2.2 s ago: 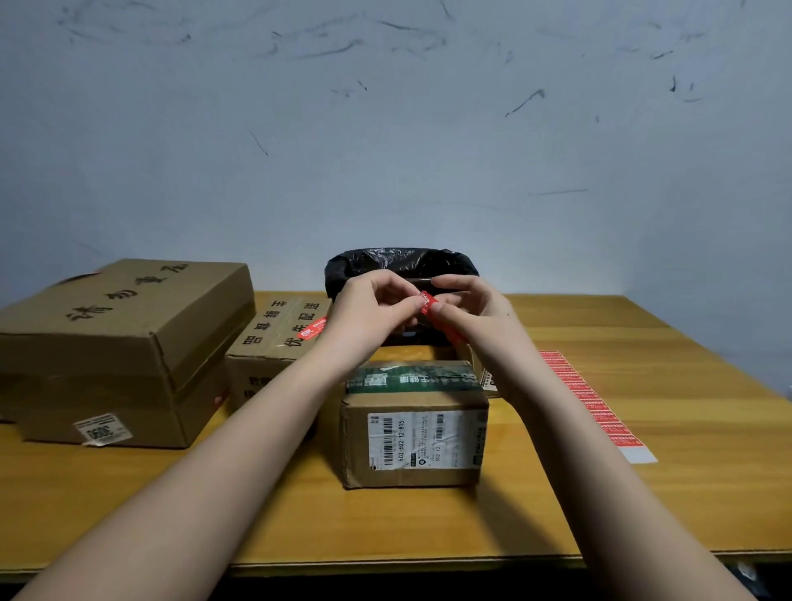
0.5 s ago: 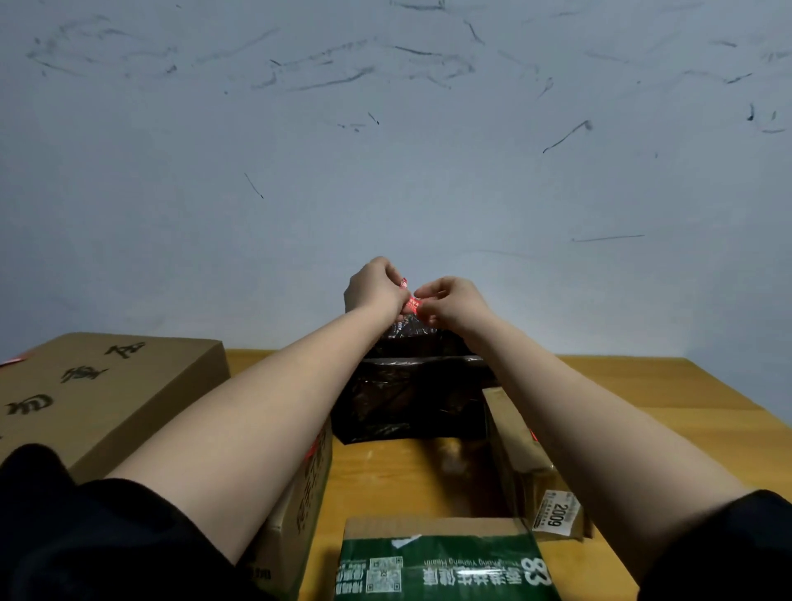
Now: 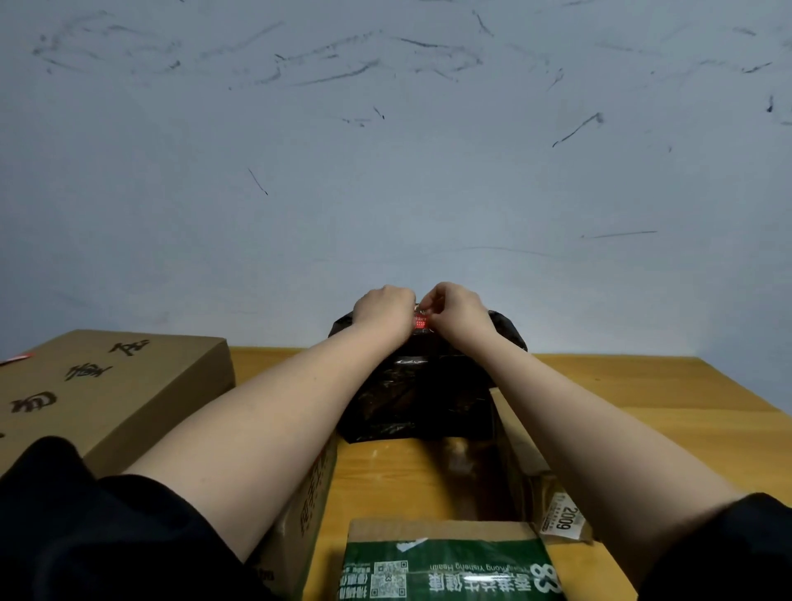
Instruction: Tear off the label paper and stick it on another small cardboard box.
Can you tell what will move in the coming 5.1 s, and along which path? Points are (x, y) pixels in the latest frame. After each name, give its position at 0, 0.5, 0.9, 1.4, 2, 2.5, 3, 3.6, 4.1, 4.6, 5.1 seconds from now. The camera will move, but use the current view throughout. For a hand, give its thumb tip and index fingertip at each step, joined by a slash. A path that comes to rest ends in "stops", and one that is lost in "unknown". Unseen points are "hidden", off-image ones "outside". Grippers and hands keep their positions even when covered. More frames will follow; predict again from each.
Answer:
crumpled old red label: (420, 321) (424, 329) (424, 334) (422, 348) hidden hidden hidden hidden hidden hidden hidden
sheet of red labels: outside outside outside outside outside outside outside outside outside outside (763, 591)
left hand: (400, 308)/(403, 304) (406, 322)/(421, 323) (418, 325)/(415, 326) (402, 331)/(398, 331) (420, 302)/(420, 297) (549, 322)/(544, 321) (770, 546)/(763, 510) outside/(711, 582) outside outside (744, 600)/(699, 582)
right hand: (435, 314)/(420, 310) (428, 334)/(423, 335) (430, 329)/(425, 323) (450, 337)/(428, 335) (447, 305)/(442, 306) (560, 341)/(563, 347) (746, 565)/(777, 589) outside/(766, 600) outside outside (768, 598)/(777, 553)

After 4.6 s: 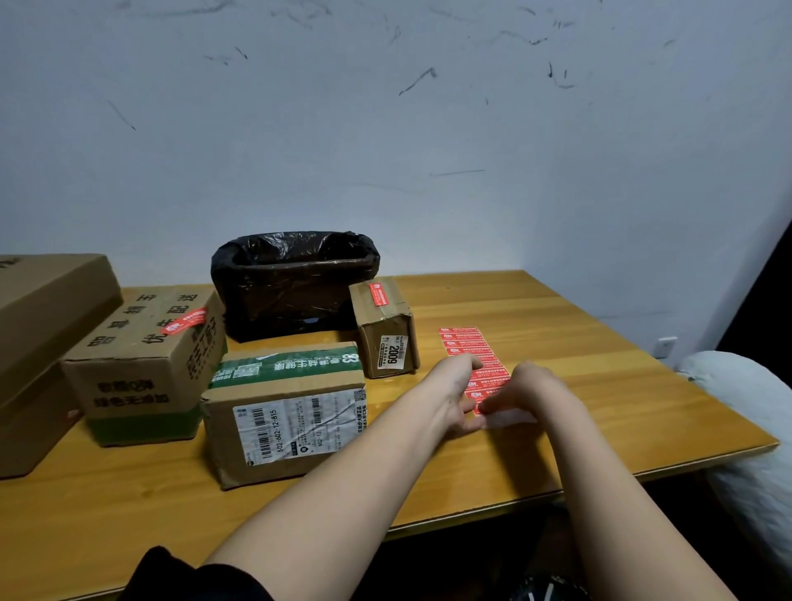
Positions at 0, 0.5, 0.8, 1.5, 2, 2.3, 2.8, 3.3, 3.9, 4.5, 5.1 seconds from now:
new red label sticker: hidden hidden hidden (470, 367) (471, 367) (471, 368) (479, 372) (492, 357) (506, 355) (469, 329) (316, 309)
sheet of red labels: (485, 372) (483, 359) (479, 359) (465, 353) (456, 350) (458, 351) (468, 358) (476, 356) (487, 378) (475, 375) (475, 375)
left hand: (487, 369)/(490, 371) (474, 367)/(462, 371) (463, 369)/(463, 364) (455, 378)/(453, 354) (453, 376)/(456, 347) (455, 377)/(462, 355) (443, 377)/(466, 360) (454, 378)/(461, 367) (464, 382)/(469, 375) (455, 289)/(453, 290) (299, 273)/(289, 283)
right hand: (477, 408)/(510, 395) (492, 368)/(508, 351) (485, 364)/(509, 344) (460, 368)/(461, 356) (460, 368)/(463, 359) (462, 370)/(463, 361) (470, 373)/(471, 369) (495, 352)/(497, 345) (507, 332)/(507, 327) (462, 300)/(461, 296) (317, 279)/(298, 276)

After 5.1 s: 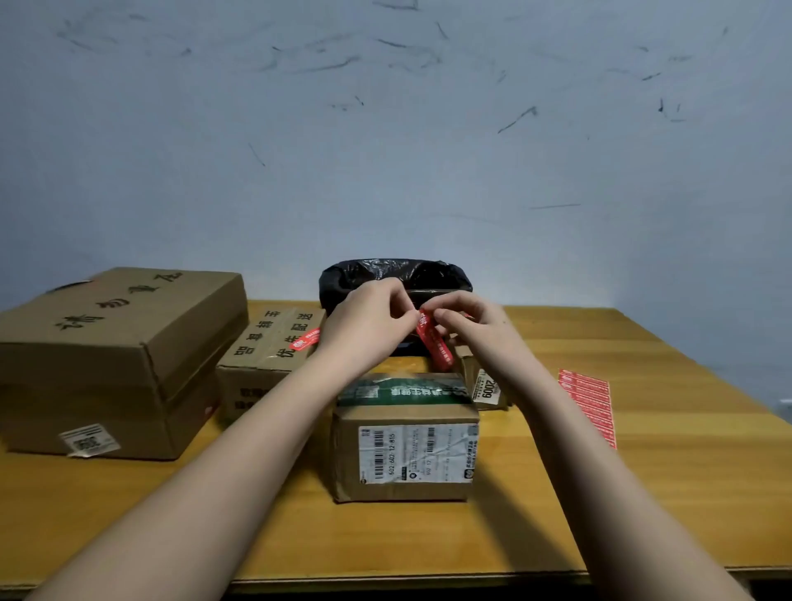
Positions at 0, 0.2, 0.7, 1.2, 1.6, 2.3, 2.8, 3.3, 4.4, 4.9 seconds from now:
new red label sticker: (434, 341) (413, 340) (403, 321) (400, 339) (401, 379) (398, 387) stops
left hand: (421, 306)/(412, 315) (398, 311)/(388, 319) (378, 310)/(380, 321) (372, 321)/(360, 341) (375, 354)/(363, 371) (377, 361)/(363, 372) (380, 361)/(366, 372) (374, 371)/(352, 372) (399, 427)/(390, 374) (386, 396)/(378, 359)
right hand: (436, 312)/(421, 309) (425, 310)/(414, 297) (436, 314)/(441, 336) (429, 330)/(437, 349) (429, 362)/(438, 375) (422, 362)/(435, 367) (421, 363)/(434, 366) (432, 368)/(444, 365) (423, 422)/(410, 362) (441, 382)/(436, 351)

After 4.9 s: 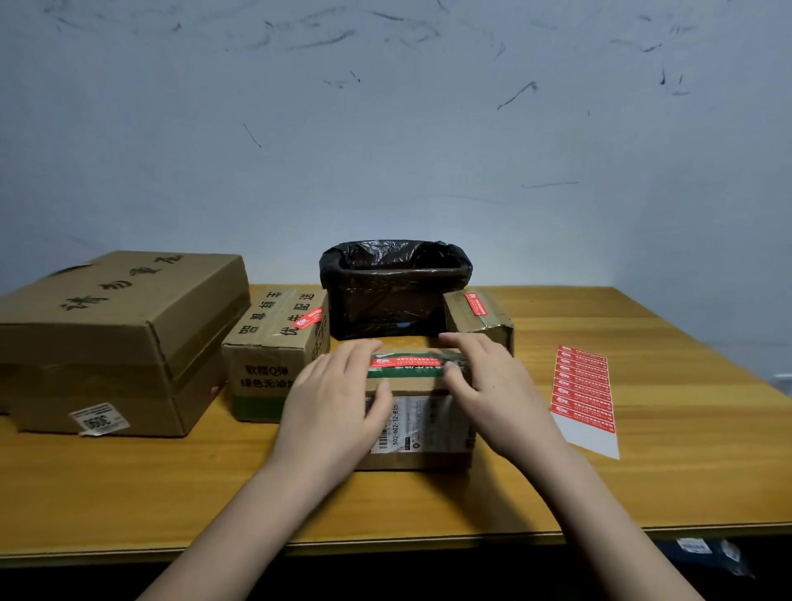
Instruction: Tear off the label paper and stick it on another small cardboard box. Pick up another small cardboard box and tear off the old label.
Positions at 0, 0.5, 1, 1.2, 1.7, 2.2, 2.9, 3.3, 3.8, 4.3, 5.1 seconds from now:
new red label sticker: (406, 363) (404, 361) (417, 355) (430, 327) (405, 288) (403, 290) (413, 298) (418, 298) (419, 299) (424, 298) (417, 298)
small cardboard box with green tape: (410, 409) (407, 409) (411, 398) (421, 374) (398, 328) (401, 334) (412, 337) (413, 331) (416, 329) (416, 328) (398, 288)
small cardboard box with Chinese print and green base: (276, 353) (276, 353) (276, 353) (276, 353) (276, 353) (276, 353) (276, 353) (276, 353) (276, 353) (276, 353) (280, 337)
left hand: (390, 367)/(381, 334) (378, 373)/(351, 329) (379, 355)/(358, 312) (386, 335)/(358, 291) (423, 327)/(373, 301) (390, 307)/(388, 294) (401, 317)/(399, 308) (403, 316)/(401, 307) (409, 317)/(399, 306) (420, 307)/(387, 278) (325, 344)/(250, 298)
right hand: (443, 354)/(438, 325) (434, 358)/(450, 333) (431, 412)/(444, 335) (432, 382)/(461, 320) (397, 337)/(453, 288) (418, 312)/(436, 292) (420, 315)/(434, 294) (419, 317)/(436, 296) (420, 320)/(436, 298) (428, 305)/(436, 286) (334, 324)/(330, 300)

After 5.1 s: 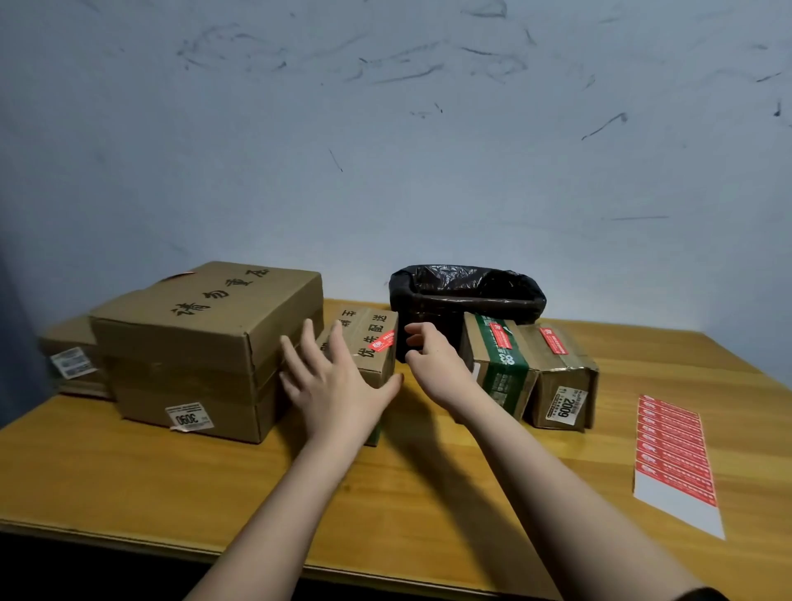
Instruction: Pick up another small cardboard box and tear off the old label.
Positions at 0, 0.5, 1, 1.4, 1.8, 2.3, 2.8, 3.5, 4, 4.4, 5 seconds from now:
small cardboard box with Chinese print and green base: (361, 359) (356, 373) (378, 385) (438, 409) (465, 414) (462, 418) (458, 427) (458, 420) (461, 420) (460, 419) (460, 432)
left hand: (400, 370)/(333, 317) (368, 366)/(308, 329) (342, 353)/(301, 307) (387, 372)/(375, 315) (427, 390)/(407, 323) (412, 393)/(402, 332) (408, 385)/(402, 343) (407, 387)/(397, 347) (411, 390)/(398, 347) (410, 387)/(397, 347) (403, 383)/(395, 349)
right hand: (409, 349)/(405, 324) (411, 346)/(411, 322) (418, 337)/(426, 307) (469, 373)/(476, 339) (500, 397)/(505, 363) (523, 389)/(520, 343) (502, 377)/(512, 355) (514, 380)/(513, 351) (519, 377)/(517, 352) (519, 381)/(511, 352) (499, 376)/(521, 351)

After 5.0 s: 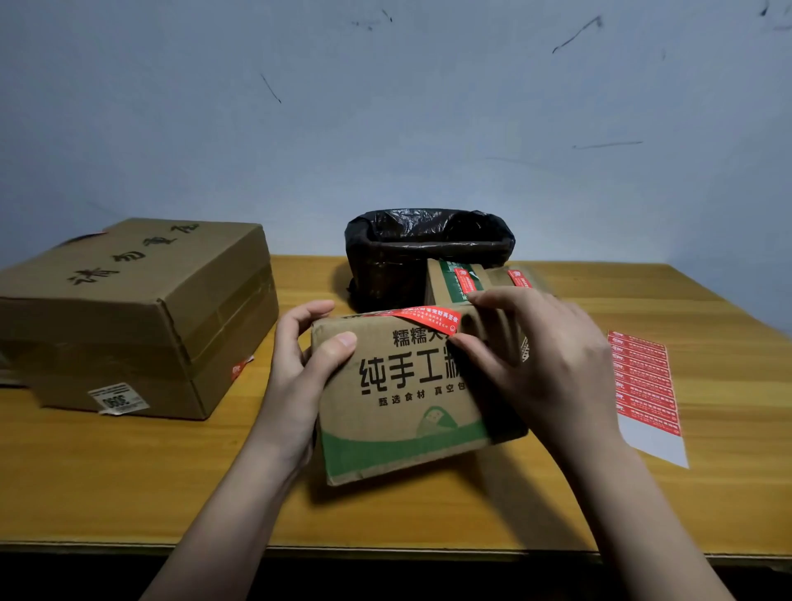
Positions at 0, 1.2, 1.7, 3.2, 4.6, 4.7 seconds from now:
right hand: (458, 327)/(483, 298) (456, 319)/(484, 319) (446, 321)/(483, 315) (454, 326)/(485, 337) (471, 331)/(472, 326) (467, 335)/(471, 326)

